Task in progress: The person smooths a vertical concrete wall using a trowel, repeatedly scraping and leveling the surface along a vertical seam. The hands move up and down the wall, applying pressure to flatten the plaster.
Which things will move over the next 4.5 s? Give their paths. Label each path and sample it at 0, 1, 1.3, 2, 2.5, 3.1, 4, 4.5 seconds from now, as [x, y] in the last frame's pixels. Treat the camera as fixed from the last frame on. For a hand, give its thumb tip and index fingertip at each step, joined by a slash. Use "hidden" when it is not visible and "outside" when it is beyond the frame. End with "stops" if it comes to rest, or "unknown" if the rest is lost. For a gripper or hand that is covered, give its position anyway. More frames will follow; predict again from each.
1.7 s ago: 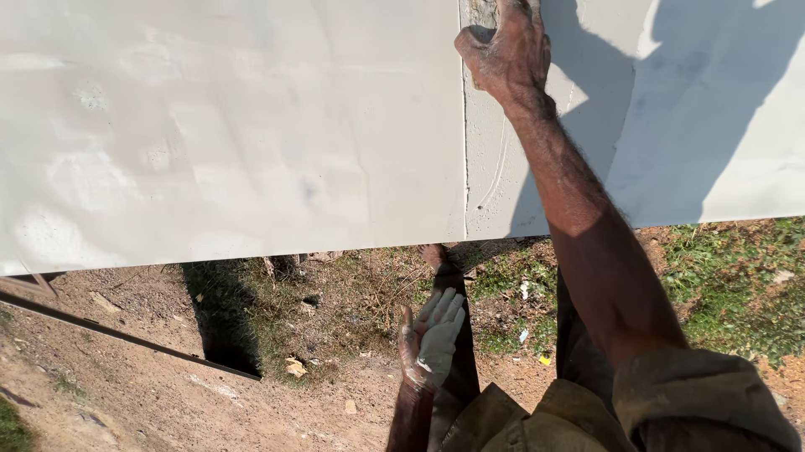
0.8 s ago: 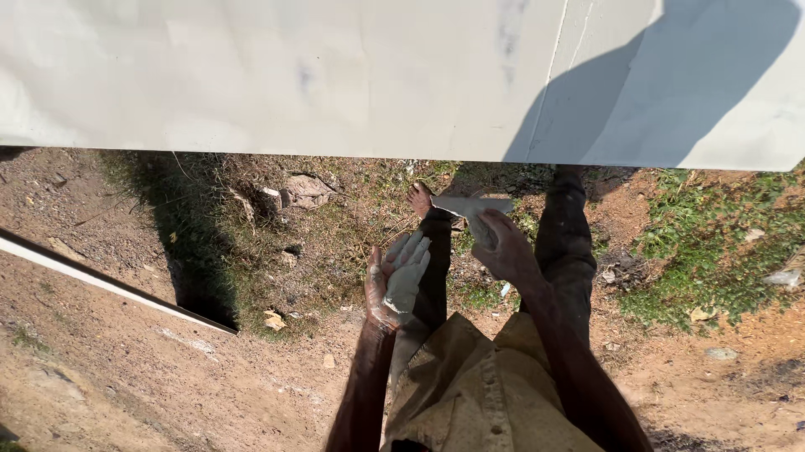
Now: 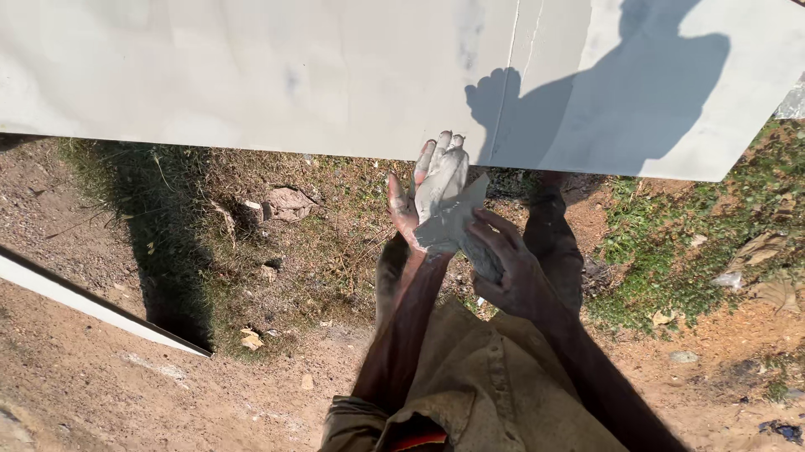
T-shaped putty scraper: [463, 231] outside [595, 8] [568, 112] [500, 196] [584, 208] [616, 22] [591, 116]
left hand: [385, 177]/[432, 142] [451, 215]/[477, 213] [447, 229]/[472, 230] [448, 219]/[472, 218] [424, 201]/[450, 199] [532, 136]/[553, 150] [481, 223]/[497, 223] [478, 222]/[495, 221]
right hand: [480, 280]/[476, 229] [597, 17]/outside [582, 23]/[595, 6] [547, 150]/[575, 115] [475, 217]/[510, 196] [627, 207]/[577, 217] [601, 40]/[626, 7] [568, 152]/[596, 118]

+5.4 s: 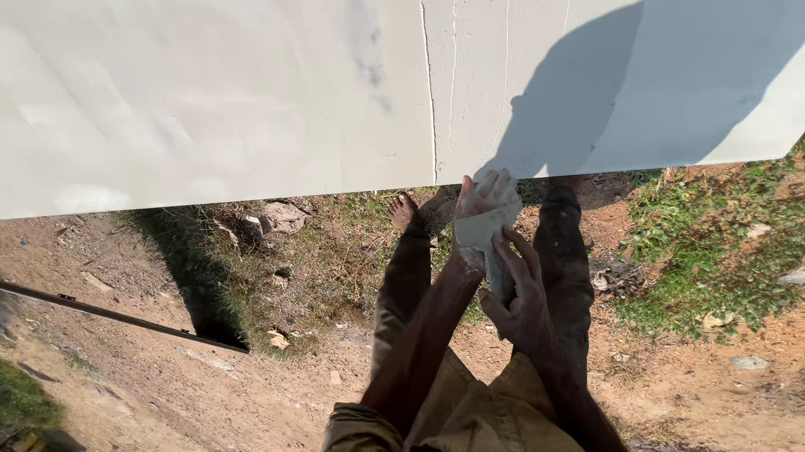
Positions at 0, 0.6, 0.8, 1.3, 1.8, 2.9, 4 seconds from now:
T-shaped putty scraper: [491, 239] outside outside outside [473, 98] [491, 249] [461, 240]
left hand: [462, 182]/[496, 172] [390, 225]/[427, 202] [389, 255]/[426, 240] [386, 261]/[423, 247] [381, 264]/[422, 252] [403, 198]/[461, 153] [340, 151]/[416, 137]
right hand: [483, 293]/[498, 244] [475, 54]/outside outside outside [472, 148]/[487, 104] [513, 305]/[504, 244] [479, 271]/[463, 235]

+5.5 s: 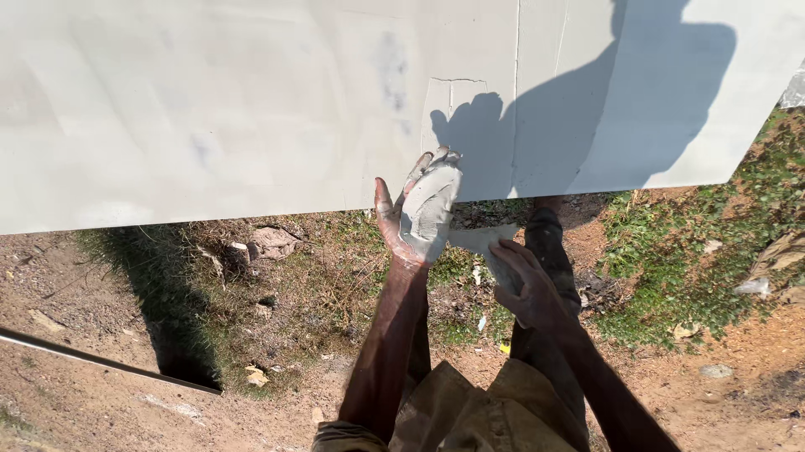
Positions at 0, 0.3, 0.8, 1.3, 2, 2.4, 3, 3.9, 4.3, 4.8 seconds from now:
T-shaped putty scraper: [491, 247] [481, 50] outside [465, 160] [596, 248] [619, 226] [621, 314] [631, 26] [632, 33] [572, 189]
left hand: [379, 181]/[430, 157] [374, 231]/[417, 216] [369, 286]/[406, 269] [361, 288]/[399, 273] [461, 215]/[526, 198] [479, 168]/[560, 130] [568, 197]/[588, 198] [509, 284]/[528, 276] [515, 276]/[532, 266] [495, 284]/[502, 272]
right hand: [494, 289]/[493, 246] [471, 93]/[492, 45] [445, 11]/outside [465, 203]/[476, 163] [605, 307]/[583, 247] [638, 276]/[624, 218] [712, 310]/[629, 300] [625, 39]/[628, 40] [622, 58]/[639, 9] [555, 222]/[579, 190]

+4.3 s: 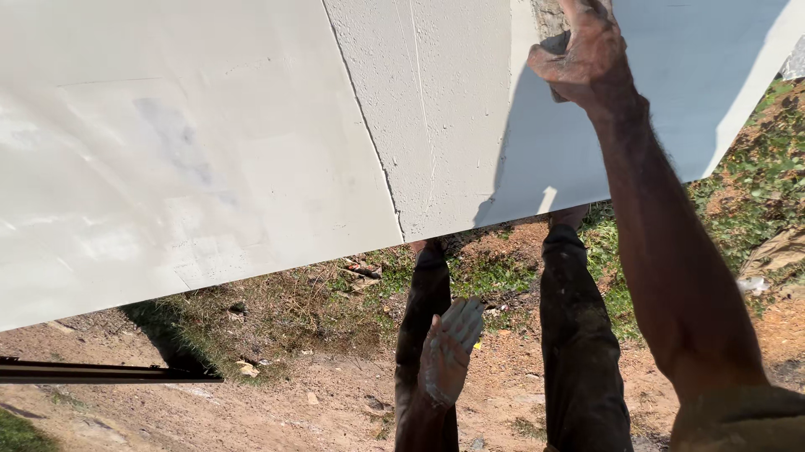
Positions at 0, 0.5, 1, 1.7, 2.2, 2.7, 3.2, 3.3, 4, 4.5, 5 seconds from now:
T-shaped putty scraper: [550, 20] [513, 203] [480, 271] [486, 258] [436, 21] outside [400, 3] [402, 35] [526, 278] [539, 268] [615, 297]
left hand: [433, 321]/[462, 300] [410, 332]/[431, 305] [436, 238]/[462, 209] [355, 215]/[413, 175] [354, 288]/[400, 259] [370, 328]/[413, 303] [366, 323]/[410, 301] [368, 321]/[411, 301] [394, 256]/[441, 233] [412, 235]/[468, 182] [508, 170]/[590, 170]
right hand: [542, 53]/outside [495, 241]/[519, 205] [486, 321]/[488, 275] [493, 322]/[492, 273] [434, 94]/[458, 26] [384, 27]/outside [394, 44]/outside [406, 96]/[411, 34] [571, 325]/[538, 274] [566, 328]/[554, 268] [669, 313]/[595, 274]

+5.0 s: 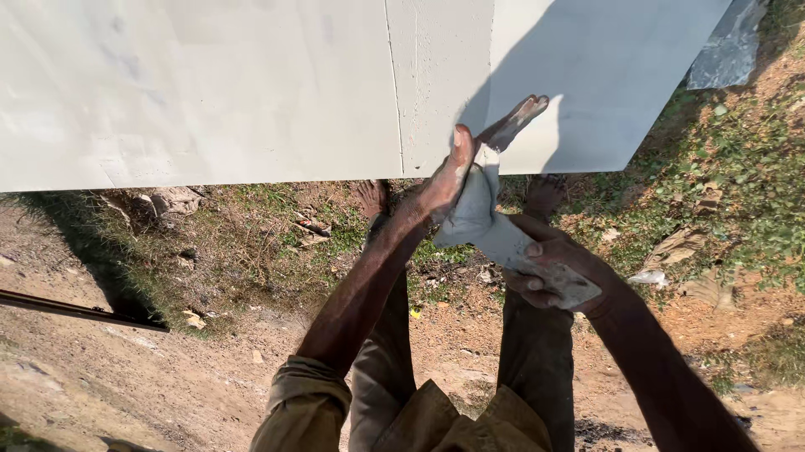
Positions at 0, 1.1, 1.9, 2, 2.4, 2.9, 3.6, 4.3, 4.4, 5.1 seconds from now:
T-shaped putty scraper: [497, 235] outside [483, 190] [475, 199] [463, 221] [454, 198] outside outside [429, 51] [520, 227]
left hand: [430, 120]/[501, 130] [405, 252]/[432, 245] [390, 250]/[413, 243] [394, 241]/[414, 236] [441, 182]/[484, 177] [332, 143]/[393, 120] [346, 253]/[385, 240] [342, 246]/[382, 236] [338, 246]/[378, 237] [408, 184]/[455, 181]
right hand: [532, 247]/[487, 217] [519, 3]/outside [469, 218]/[488, 188] [464, 226]/[482, 196] [465, 263]/[475, 222] [457, 237]/[463, 194] outside [421, 37]/outside [426, 108]/[439, 55] [546, 279]/[515, 233]

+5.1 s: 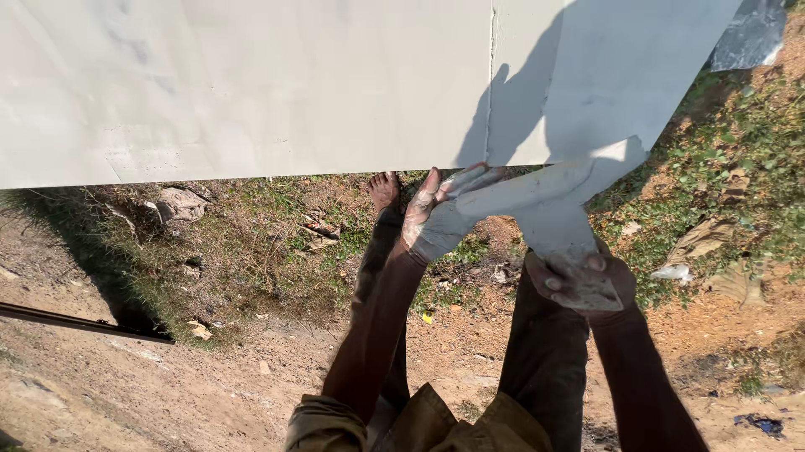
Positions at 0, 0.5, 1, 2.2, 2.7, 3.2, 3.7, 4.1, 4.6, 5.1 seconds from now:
T-shaped putty scraper: [551, 211] [581, 205] [567, 237] outside [555, 116] [514, 188] [569, 235] [651, 2] [621, 2] [611, 38]
left hand: [426, 173]/[474, 170] [483, 131]/[550, 96] [462, 81]/[551, 71] [443, 225]/[474, 219] [438, 221]/[465, 215] [433, 195]/[458, 187] [530, 163]/[555, 163] [488, 184]/[504, 176] [487, 218]/[504, 214] [485, 213]/[502, 208]
right hand: [584, 265]/[544, 219] [587, 271]/[598, 207] [611, 277]/[581, 222] outside [531, 154]/[563, 114] [498, 212]/[529, 183] [613, 242]/[569, 229] [629, 57]/[655, 2] [610, 7]/outside [592, 85]/[623, 39]

